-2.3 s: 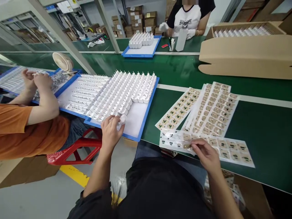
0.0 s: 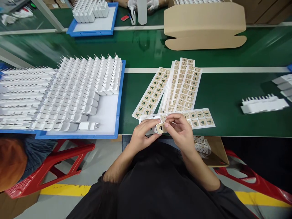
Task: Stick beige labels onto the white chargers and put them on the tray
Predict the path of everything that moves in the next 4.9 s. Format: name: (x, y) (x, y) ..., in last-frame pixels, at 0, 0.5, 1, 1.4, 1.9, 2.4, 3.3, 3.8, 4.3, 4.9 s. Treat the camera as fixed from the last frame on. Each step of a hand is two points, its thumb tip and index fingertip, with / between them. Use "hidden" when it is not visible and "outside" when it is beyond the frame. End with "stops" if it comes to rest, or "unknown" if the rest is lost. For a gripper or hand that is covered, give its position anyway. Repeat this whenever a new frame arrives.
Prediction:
white charger: (159, 128) (158, 128) (159, 129) (160, 130) (163, 130) (163, 122) (184, 131) (258, 112) (245, 112) (245, 112)
white charger: (88, 126) (88, 126) (88, 126) (88, 126) (88, 126) (88, 126) (88, 126) (88, 126) (92, 125) (122, 122)
beige label: (161, 128) (159, 128) (159, 130) (160, 132) (162, 131) (185, 142) hidden hidden hidden hidden
left hand: (160, 134)/(162, 121) (159, 132)/(161, 121) (160, 130)/(159, 125) (161, 131)/(160, 128) (163, 133)/(162, 125) (163, 128)/(160, 117) (171, 134)/(175, 116) (109, 125)/(111, 115) (95, 129)/(98, 117) (123, 121)/(122, 114)
right hand: (165, 123)/(167, 118) (161, 123)/(161, 119) (159, 125)/(158, 123) (162, 127)/(160, 126) (166, 128)/(165, 128) (183, 138)/(184, 142) (181, 135)/(178, 126) (242, 113)/(252, 113) unknown

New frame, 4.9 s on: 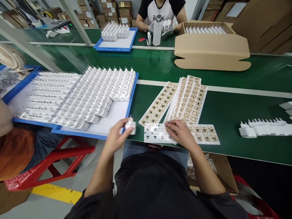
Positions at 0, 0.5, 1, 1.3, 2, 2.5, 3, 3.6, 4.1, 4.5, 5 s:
white charger: (130, 127) (160, 127) (160, 122) (163, 129) (167, 137) (166, 137) (166, 137) (166, 136) (166, 133) (165, 130) (163, 128)
beige label: hidden hidden (182, 132) (169, 149) (170, 138) (168, 138) (168, 138) (166, 137) (166, 133) (164, 131) (163, 130)
left hand: (131, 126)/(130, 119) (162, 127)/(161, 121) (159, 119)/(156, 117) (160, 127)/(160, 119) (165, 141)/(167, 131) (165, 141)/(168, 131) (164, 141)/(167, 131) (163, 139)/(167, 131) (163, 137)/(162, 130) (164, 132)/(163, 129) (162, 129)/(161, 127)
right hand: (168, 129)/(165, 125) (167, 132)/(165, 131) (185, 133)/(184, 134) (174, 143)/(172, 144) (175, 135)/(176, 135) (173, 134)/(175, 135) (172, 134)/(174, 135) (169, 132)/(171, 134) (163, 138)/(165, 127) (165, 127)/(164, 125) (165, 126)/(163, 124)

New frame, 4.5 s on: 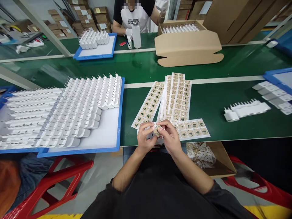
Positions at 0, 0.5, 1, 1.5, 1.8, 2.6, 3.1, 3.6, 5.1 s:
white charger: (157, 130) (155, 129) (155, 128) (154, 127) (152, 124) (159, 126) (179, 126) (242, 121) hidden
beige label: (157, 131) (156, 130) (155, 129) (155, 128) (160, 151) hidden hidden hidden hidden
left hand: (157, 132)/(155, 129) (155, 130)/(153, 128) (155, 129)/(153, 126) (155, 129)/(152, 125) (155, 128)/(150, 121) (159, 130)/(157, 121) (166, 134)/(165, 118) (163, 136)/(167, 129) (158, 143)/(163, 138)
right hand: (157, 128)/(156, 126) (157, 126)/(155, 125) (154, 124)/(154, 124) (158, 123)/(156, 123) (162, 147)/(160, 149) (223, 147)/(227, 148) (183, 132)/(182, 122) (227, 121)/(233, 117) (168, 144)/(165, 138)

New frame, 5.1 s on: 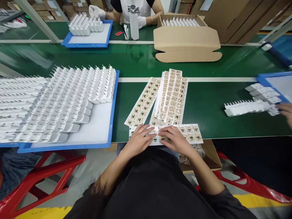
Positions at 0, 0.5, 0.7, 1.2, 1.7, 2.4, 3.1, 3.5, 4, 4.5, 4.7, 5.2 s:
white charger: (82, 119) (82, 119) (82, 119) (82, 119) (84, 119) (154, 128) stops
beige label: hidden hidden (162, 133) (155, 131) (157, 129) (155, 141) (155, 129) (155, 129) stops
left hand: (152, 139)/(157, 135) (152, 139)/(157, 134) (151, 133)/(156, 128) (113, 118)/(113, 110) (86, 125)/(84, 121) (156, 135)/(155, 123) (157, 135)/(156, 124) (156, 134)/(156, 124) (156, 134)/(156, 124) (156, 133)/(156, 124) (155, 133)/(156, 124) (154, 133)/(153, 124)
right hand: (161, 141)/(158, 134) (162, 139)/(159, 138) (167, 135)/(163, 135) (159, 129)/(158, 129) (160, 129)/(159, 128) (159, 136)/(159, 137) (159, 126)/(159, 126) (158, 126)/(159, 125) (157, 127)/(158, 125) (157, 126)/(157, 126) (157, 126)/(157, 126) (156, 126)/(154, 123)

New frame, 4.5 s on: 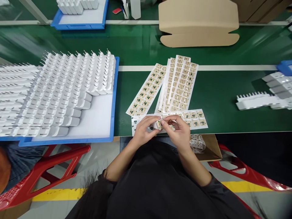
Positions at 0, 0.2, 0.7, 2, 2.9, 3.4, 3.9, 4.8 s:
white charger: (158, 125) (158, 125) (157, 123) (155, 123) (156, 124) (153, 120) (162, 121) (287, 125)
beige label: (159, 125) (159, 125) (158, 123) (155, 123) (156, 125) (164, 151) hidden hidden
left hand: (161, 128)/(162, 119) (160, 128)/(162, 119) (158, 127)/(158, 118) (156, 127)/(152, 119) (157, 127)/(156, 120) (156, 125)/(152, 115) (160, 125)/(160, 114) (158, 127)/(163, 122)
right hand: (163, 121)/(163, 121) (162, 121)/(163, 121) (161, 121)/(160, 118) (154, 128)/(155, 117) (160, 121)/(160, 119) (166, 145)/(165, 147) unknown

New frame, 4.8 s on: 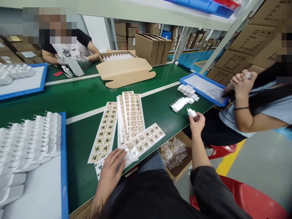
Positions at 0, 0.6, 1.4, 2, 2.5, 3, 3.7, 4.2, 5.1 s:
white charger: (192, 113) (185, 112) (185, 112) (185, 112) hidden hidden hidden hidden hidden
white charger: hidden hidden (3, 196) (3, 196) (3, 196) outside (111, 162) (118, 160) (117, 161)
beige label: hidden hidden hidden hidden (128, 154) (127, 153) (114, 174) (116, 162) (115, 161)
left hand: (124, 160)/(127, 153) (124, 160)/(125, 151) (125, 168)/(127, 156) (127, 169)/(128, 157) (112, 161)/(114, 152) (5, 201)/outside (107, 173)/(106, 157) (121, 164)/(114, 158) (121, 164)/(114, 158)
right hand: (189, 117)/(194, 113) (179, 117)/(183, 112) (127, 155)/(124, 150) (128, 153)/(127, 154) (131, 149)/(130, 149) (129, 148)/(129, 149) (117, 164)/(119, 163) (117, 155)/(121, 152) (117, 154)/(120, 151)

